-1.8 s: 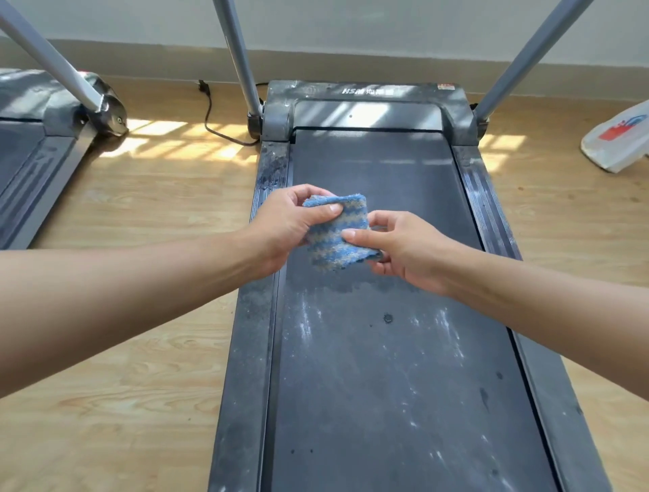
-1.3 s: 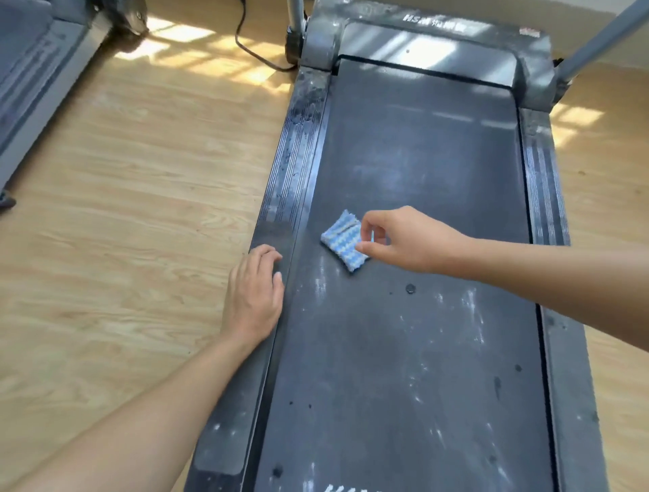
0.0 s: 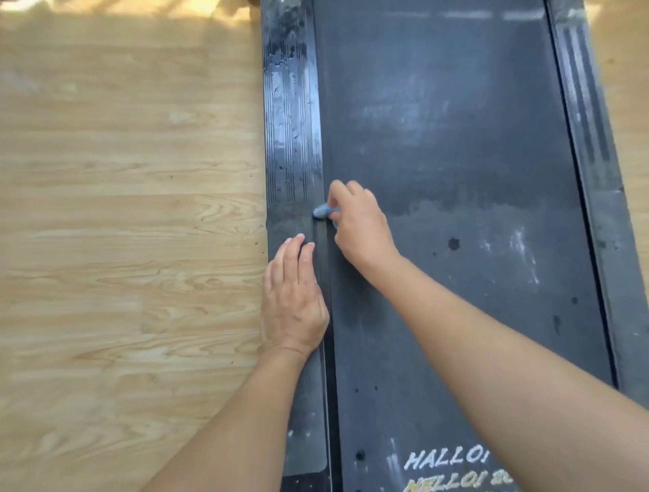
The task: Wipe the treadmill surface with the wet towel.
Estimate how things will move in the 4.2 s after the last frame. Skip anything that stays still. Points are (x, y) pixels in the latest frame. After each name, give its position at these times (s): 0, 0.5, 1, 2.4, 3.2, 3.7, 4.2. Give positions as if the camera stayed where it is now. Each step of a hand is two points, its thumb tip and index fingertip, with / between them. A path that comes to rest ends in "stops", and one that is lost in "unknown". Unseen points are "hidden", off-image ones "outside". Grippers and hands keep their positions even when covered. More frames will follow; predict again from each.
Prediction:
blue striped towel: (323, 212) (358, 175) (368, 256) (397, 353) (409, 307) (417, 342) (434, 211)
left hand: (303, 275)/(301, 243) (304, 278)/(300, 246) (316, 272)/(299, 245) (320, 273)/(300, 248) (333, 273)/(326, 238) stops
right hand: (344, 216)/(336, 207) (373, 176)/(364, 170) (387, 259)/(378, 252) (410, 363)/(406, 365) (427, 313)/(420, 308) (435, 354)/(429, 348) (448, 215)/(447, 212)

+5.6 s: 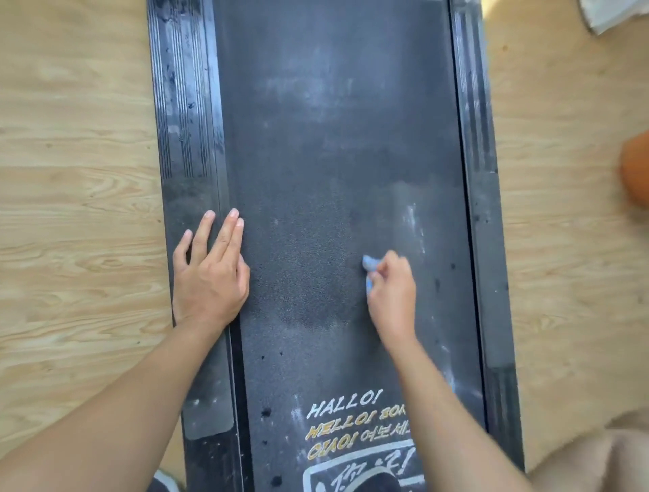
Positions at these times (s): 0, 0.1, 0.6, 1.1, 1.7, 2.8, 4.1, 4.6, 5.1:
blue striped towel: (370, 270) (371, 322) (392, 201) (406, 162) (439, 201) (367, 170) (270, 218) (380, 214) (395, 219)
left hand: (233, 250)/(232, 215) (233, 251)/(231, 217) (233, 256)/(234, 220) (238, 254)/(244, 220) (238, 254)/(245, 220) (237, 258)/(243, 218) (231, 258)/(224, 221) (239, 255)/(233, 220) (237, 256)/(230, 226)
right hand: (382, 280)/(379, 279) (379, 330)/(378, 332) (403, 209)/(401, 206) (416, 170)/(414, 166) (447, 210)/(446, 206) (377, 176)/(377, 175) (293, 220)/(288, 219) (389, 225)/(387, 223) (409, 233)/(406, 230)

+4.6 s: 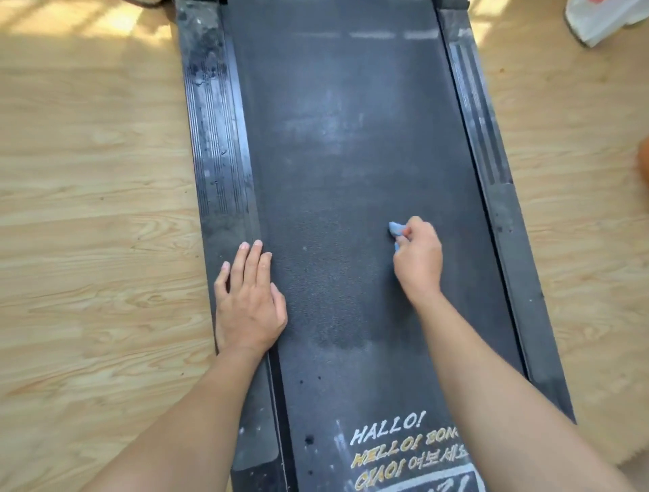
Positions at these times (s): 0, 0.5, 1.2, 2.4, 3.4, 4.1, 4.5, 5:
blue striped towel: (398, 233) (412, 238) (293, 192) (424, 246) (417, 278) (479, 264) (265, 320) (449, 241)
left hand: (269, 283)/(261, 251) (267, 284)/(258, 257) (264, 285)/(255, 256) (265, 284)/(264, 249) (260, 334)/(251, 295) (290, 416)/(260, 383) stops
right hand: (408, 243)/(406, 242) (428, 249)/(425, 246) (318, 200)/(311, 195) (429, 260)/(427, 253) (423, 292)/(423, 289) (488, 278)/(485, 274) (278, 330)/(275, 327) (452, 249)/(454, 243)

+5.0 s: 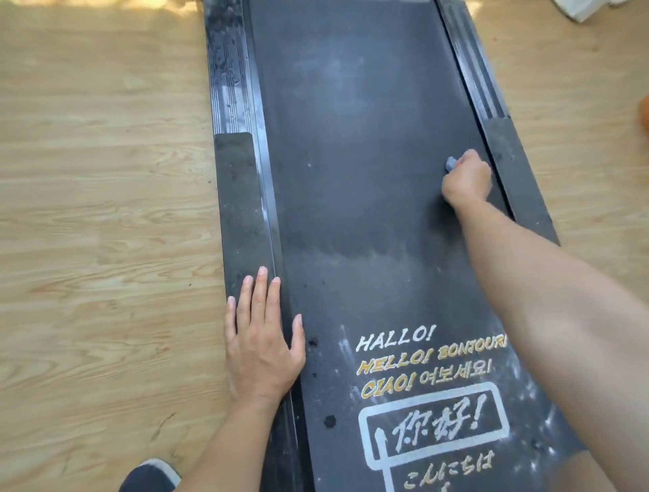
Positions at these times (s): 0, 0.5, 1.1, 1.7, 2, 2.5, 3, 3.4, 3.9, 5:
blue striped towel: (451, 164) (330, 160) (348, 219) (296, 241) (304, 382) (288, 266) (294, 264) (345, 388) (320, 251) (368, 321)
left hand: (291, 312)/(265, 277) (291, 311)/(265, 277) (288, 311)/(262, 276) (278, 309)/(269, 277) (254, 319)/(258, 284) (261, 305)/(259, 284) (270, 294)/(258, 277) (286, 304)/(281, 273) stops
right hand: (455, 171)/(457, 167) (342, 168)/(344, 164) (360, 228)/(360, 223) (313, 248)/(311, 246) (322, 394)/(312, 391) (306, 275)/(302, 268) (312, 268)/(305, 265) (356, 394)/(352, 395) (338, 257)/(332, 254) (381, 330)/(382, 331)

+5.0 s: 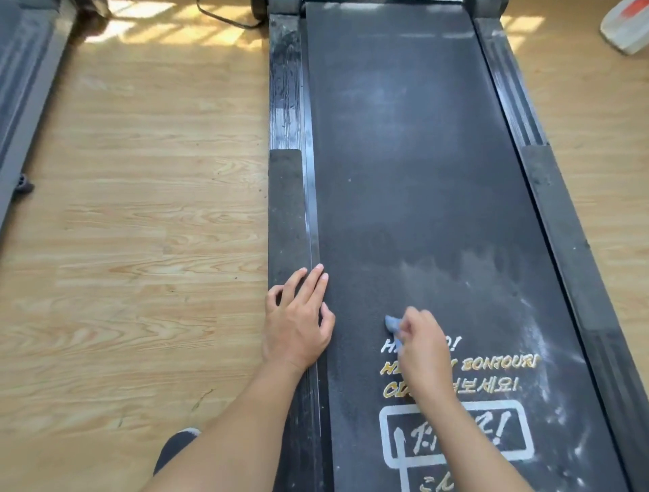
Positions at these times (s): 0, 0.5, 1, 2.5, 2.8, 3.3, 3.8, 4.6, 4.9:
blue striped towel: (394, 328) (419, 377) (411, 264) (463, 329) (465, 312) (505, 381) (482, 242) (516, 318) (526, 317)
left hand: (320, 303)/(319, 276) (336, 308)/(316, 275) (335, 307)/(317, 275) (341, 312)/(341, 279) (343, 308)/(342, 277) (348, 308)/(342, 279) stops
right hand: (406, 338)/(407, 337) (428, 383)/(428, 387) (422, 268)/(423, 266) (473, 341)/(475, 342) (471, 321)/(473, 321) (518, 385)/(519, 388) (494, 244)/(491, 244) (523, 325)/(530, 327) (528, 325)/(536, 326)

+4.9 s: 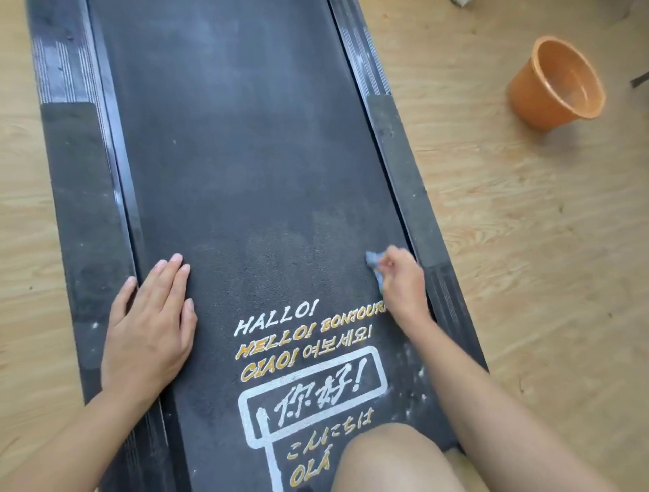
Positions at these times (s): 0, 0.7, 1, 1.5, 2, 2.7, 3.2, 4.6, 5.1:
blue striped towel: (376, 266) (407, 317) (392, 292) outside outside (220, 333) (188, 231) (303, 222) (147, 277)
left hand: (182, 297)/(176, 263) (186, 305)/(175, 268) (192, 320)/(186, 271) unknown
right hand: (379, 273)/(383, 273) (418, 322)/(418, 325) (396, 275)/(404, 280) (306, 462)/(231, 415) outside (225, 320)/(234, 320) (190, 222)/(199, 216) (315, 232)/(314, 222) (171, 296)/(164, 280)

